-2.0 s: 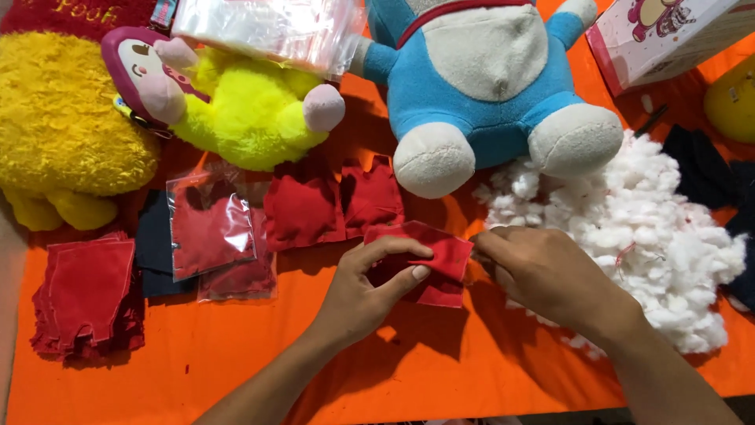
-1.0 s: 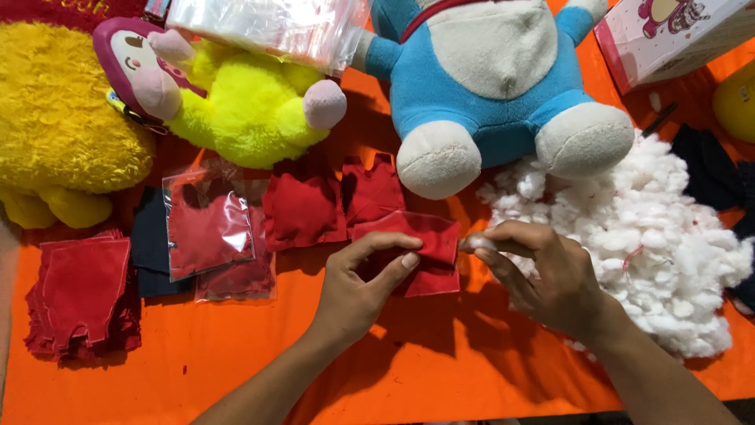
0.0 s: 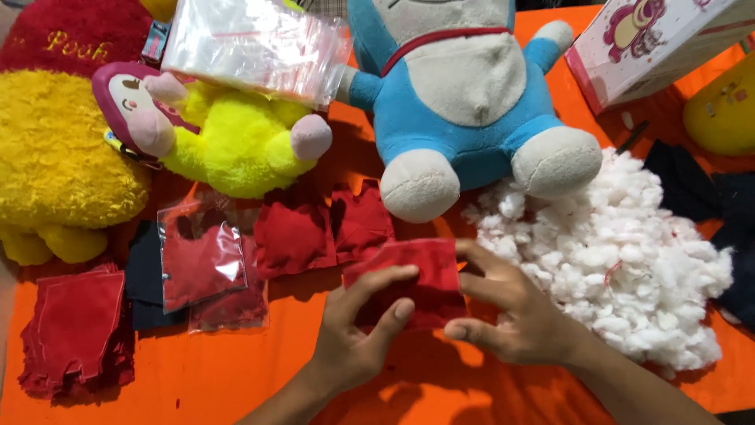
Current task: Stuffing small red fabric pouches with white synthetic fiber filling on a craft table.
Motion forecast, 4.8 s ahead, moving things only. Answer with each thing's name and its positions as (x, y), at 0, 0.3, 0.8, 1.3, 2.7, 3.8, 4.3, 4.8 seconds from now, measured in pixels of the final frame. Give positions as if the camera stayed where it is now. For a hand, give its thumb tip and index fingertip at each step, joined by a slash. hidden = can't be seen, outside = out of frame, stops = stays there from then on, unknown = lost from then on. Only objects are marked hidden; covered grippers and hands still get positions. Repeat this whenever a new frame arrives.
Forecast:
red fabric pouch: (409, 283) (404, 277) (414, 287) (425, 280) (430, 282) (425, 285) (435, 296) (435, 294)
left hand: (408, 300)/(414, 268) (388, 278)/(405, 260) (411, 296)/(421, 274) (412, 299)/(420, 278) (420, 299)/(427, 275) (411, 295)/(416, 270) (421, 308)/(427, 284) (416, 301)/(425, 281)
right hand: (445, 328)/(422, 287) (454, 306)/(430, 282) (437, 324)/(420, 301) (447, 308)/(430, 286) (440, 313)/(430, 302) (456, 324)/(450, 311) (440, 346)/(434, 330) (439, 338)/(437, 323)

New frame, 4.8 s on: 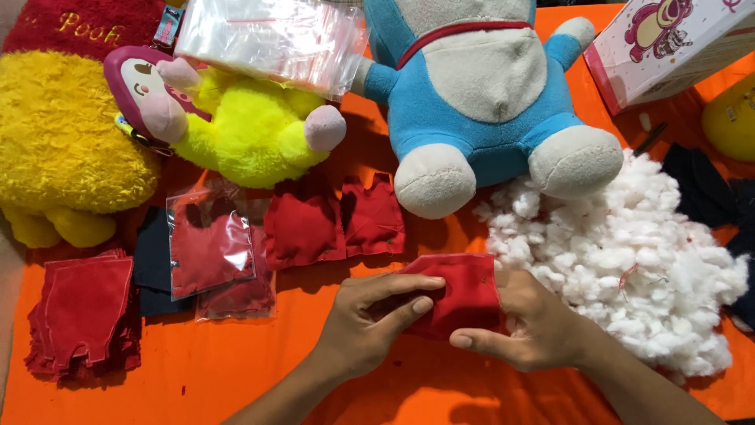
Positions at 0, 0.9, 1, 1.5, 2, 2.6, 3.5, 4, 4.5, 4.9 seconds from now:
red fabric pouch: (447, 295) (441, 292) (436, 288) (433, 280) (420, 272) (420, 274) stops
left hand: (427, 302)/(437, 282) (424, 297)/(433, 270) (420, 293)/(429, 270) (421, 293)/(432, 267) (405, 275)/(418, 259) (404, 276)/(418, 261) (410, 278)/(427, 265) (406, 276)/(423, 263) stops
right hand: (450, 340)/(448, 324) (451, 337)/(456, 316) (456, 326)/(448, 297) (455, 311)/(447, 298) (470, 286)/(462, 265) (472, 279)/(453, 264) (483, 276)/(473, 280) (482, 272)/(478, 260) (466, 274)/(466, 252) (458, 278)/(460, 269)

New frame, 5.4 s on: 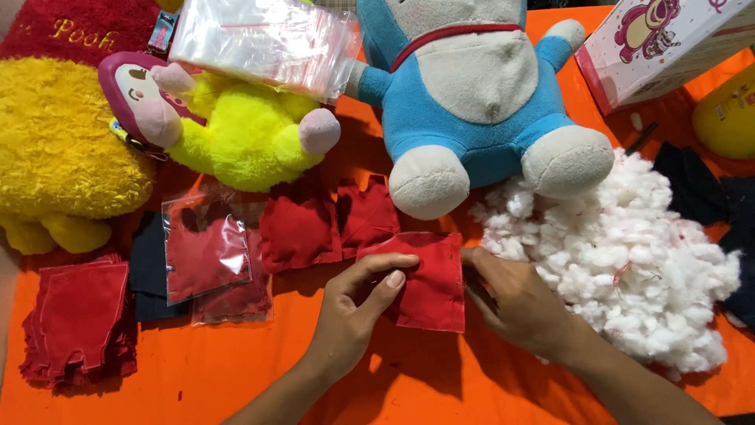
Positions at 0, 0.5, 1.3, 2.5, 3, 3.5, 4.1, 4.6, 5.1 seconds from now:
red fabric pouch: (416, 280) (415, 278) (406, 272) (414, 279) (427, 291) (431, 296) (410, 275) (401, 271) (394, 263)
left hand: (398, 276)/(416, 263) (398, 275)/(415, 262) (406, 277)/(407, 260) (411, 283)/(418, 268) (426, 302)/(434, 287) (430, 307)/(440, 291) (408, 281)/(415, 264) (399, 273)/(405, 256) (390, 266)/(397, 250)
right hand: (455, 286)/(448, 260) (467, 284)/(453, 266) (477, 266)/(482, 247) (460, 279)/(461, 262) (453, 292)/(451, 287) (450, 299)/(455, 303) (455, 283)/(463, 277) (454, 290)/(444, 279) (464, 290)/(433, 273)

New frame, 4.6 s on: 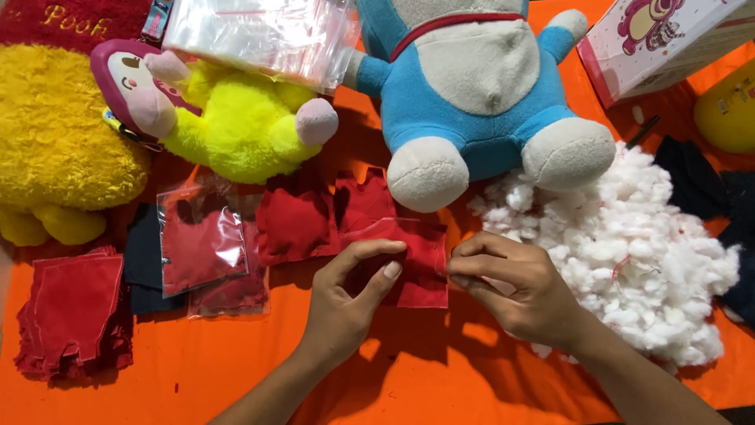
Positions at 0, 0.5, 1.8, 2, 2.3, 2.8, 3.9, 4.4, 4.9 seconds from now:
red fabric pouch: (399, 263) (392, 255) (426, 285) (415, 270) (424, 278) (425, 287) (408, 263) (408, 262) (418, 274)
left hand: (396, 265)/(403, 248) (388, 258)/(395, 242) (413, 285)/(437, 260) (403, 283)/(429, 262) (416, 288)/(437, 261) (421, 287)/(436, 268) (405, 268)/(416, 244) (406, 269)/(416, 243) (421, 284)/(432, 259)
right hand: (452, 283)/(442, 271) (462, 283)/(431, 265) (449, 318)/(451, 319) (460, 309)/(435, 280) (450, 330)/(437, 314) (448, 345)/(431, 318) (464, 267)/(471, 238) (458, 269)/(455, 253) (444, 315)/(420, 285)

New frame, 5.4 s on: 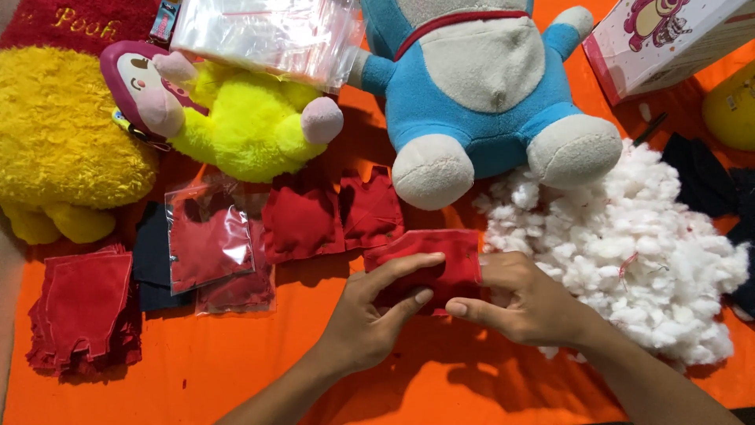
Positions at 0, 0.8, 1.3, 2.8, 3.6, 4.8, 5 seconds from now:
red fabric pouch: (427, 272) (435, 272) (437, 275) (443, 278) (440, 273) (449, 275) (450, 279)
left hand: (430, 292)/(440, 258) (428, 294)/(440, 279) (430, 295)/(442, 275) (439, 305)/(443, 269) (434, 300)/(440, 266) stops
right hand: (449, 308)/(441, 304) (457, 298)/(446, 280) (453, 304)/(440, 286) (451, 321)/(452, 319) (450, 315)/(447, 294) (455, 303)/(446, 285) (457, 315)/(466, 312)

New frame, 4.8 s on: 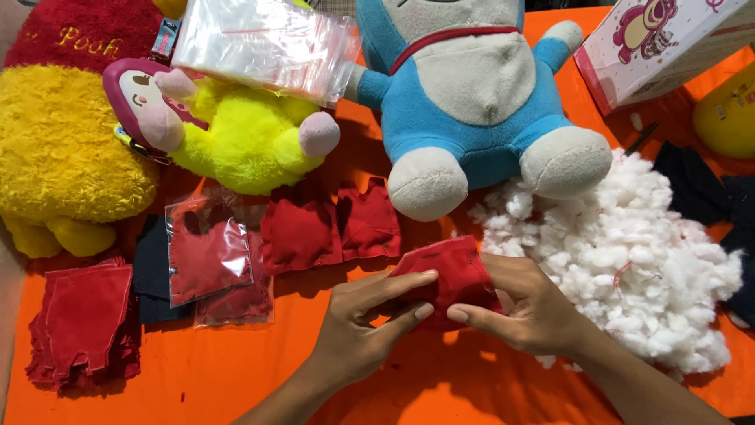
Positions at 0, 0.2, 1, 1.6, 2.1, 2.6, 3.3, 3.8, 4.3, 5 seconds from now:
red fabric pouch: (444, 283) (445, 287) (449, 296) (440, 283) (446, 299) (433, 284) (434, 286) (430, 284) (420, 278) (419, 276)
left hand: (431, 307)/(434, 274) (432, 309)/(432, 271) (433, 313)/(435, 272) (423, 301)/(423, 256) (431, 311)/(438, 268) (420, 296)/(429, 267) (422, 302)/(435, 281) (417, 295)/(429, 276) (402, 283)/(415, 267) (404, 281)/(418, 268)
right hand: (450, 311)/(442, 293) (453, 323)/(462, 319) (448, 336)/(462, 333) (454, 335)/(465, 320) (450, 343)/(455, 332) (453, 310)/(454, 306) (444, 321)/(441, 310) (460, 302)/(443, 279) (456, 305)/(438, 282) (479, 276)/(457, 252)

